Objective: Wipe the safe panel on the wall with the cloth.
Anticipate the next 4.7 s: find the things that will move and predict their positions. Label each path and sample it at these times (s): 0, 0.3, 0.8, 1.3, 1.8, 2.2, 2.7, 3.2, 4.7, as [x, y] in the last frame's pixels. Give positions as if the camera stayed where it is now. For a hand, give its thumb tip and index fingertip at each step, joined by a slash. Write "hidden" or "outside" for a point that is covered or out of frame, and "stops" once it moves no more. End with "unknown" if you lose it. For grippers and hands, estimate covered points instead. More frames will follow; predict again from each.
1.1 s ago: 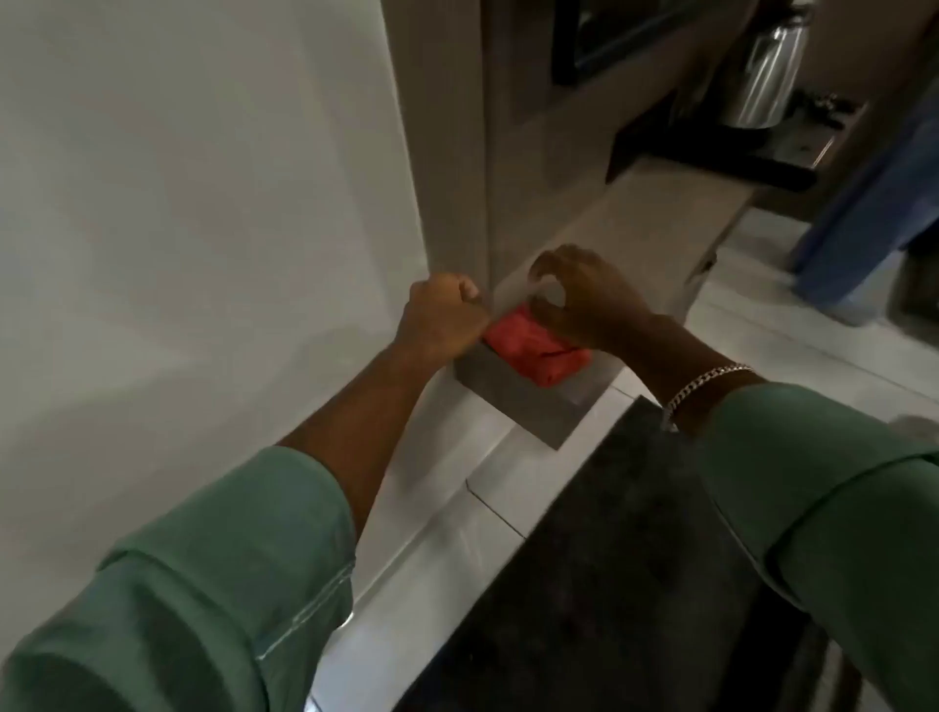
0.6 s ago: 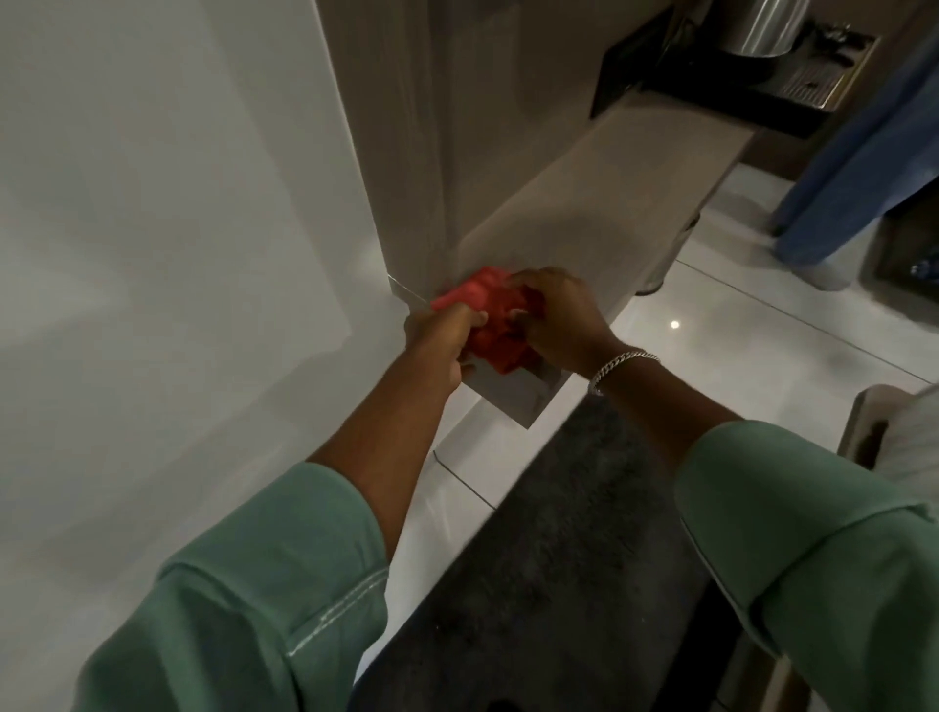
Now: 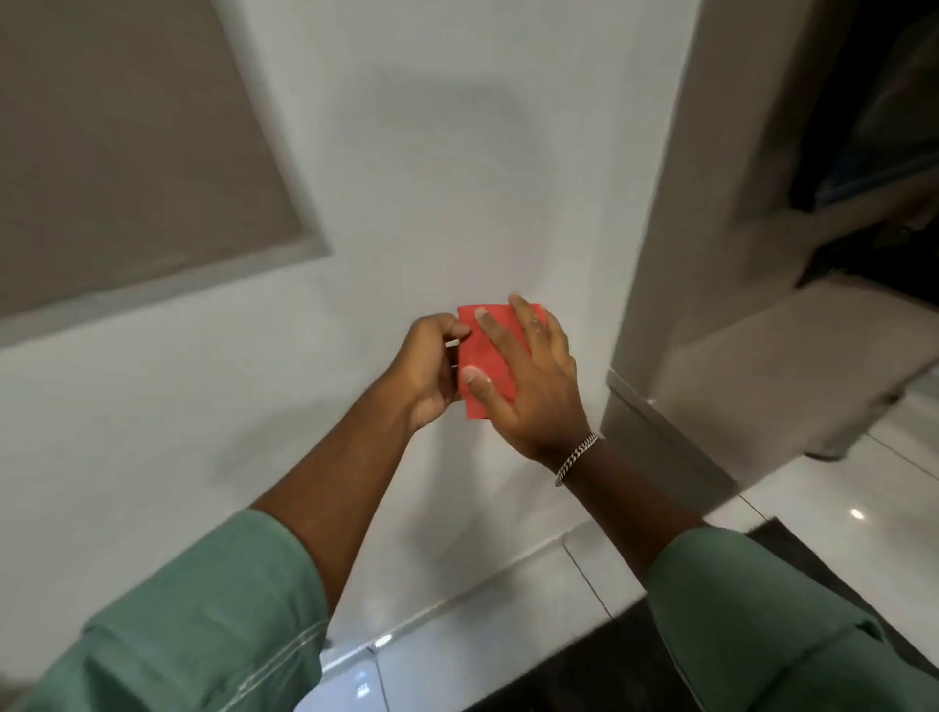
red cloth: [496, 355] [155, 267] outside outside outside outside outside outside outside
left hand: [454, 332]/[480, 327] [112, 223]/[173, 219] outside outside outside outside outside outside outside
right hand: [453, 366]/[466, 307] [170, 314]/[140, 201] outside outside outside outside outside outside outside

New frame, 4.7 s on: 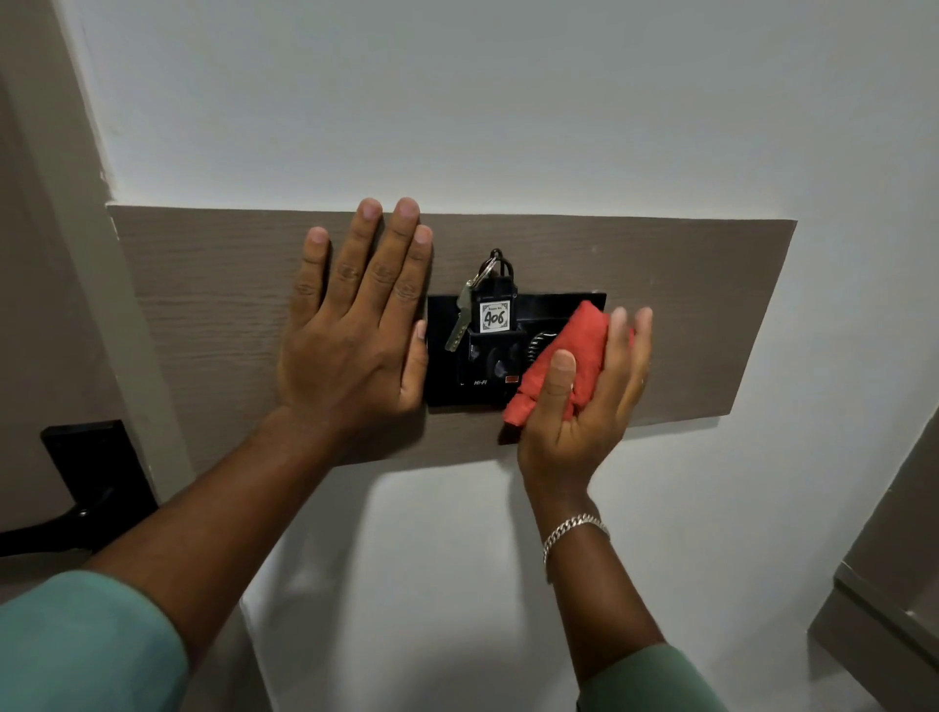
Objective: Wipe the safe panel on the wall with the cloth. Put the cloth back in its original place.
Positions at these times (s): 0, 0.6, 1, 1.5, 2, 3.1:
red cloth: [565, 366] [592, 342] [508, 385] [541, 378] [568, 424] outside
left hand: [419, 314]/[409, 220] [417, 314]/[409, 218] [414, 312]/[406, 219] [417, 316]/[409, 220] [578, 427]/[541, 408] outside/[913, 602]
right hand: [569, 351]/[608, 311] [584, 330]/[583, 294] [470, 384]/[488, 334] [498, 370]/[527, 309] [548, 445]/[600, 347] outside

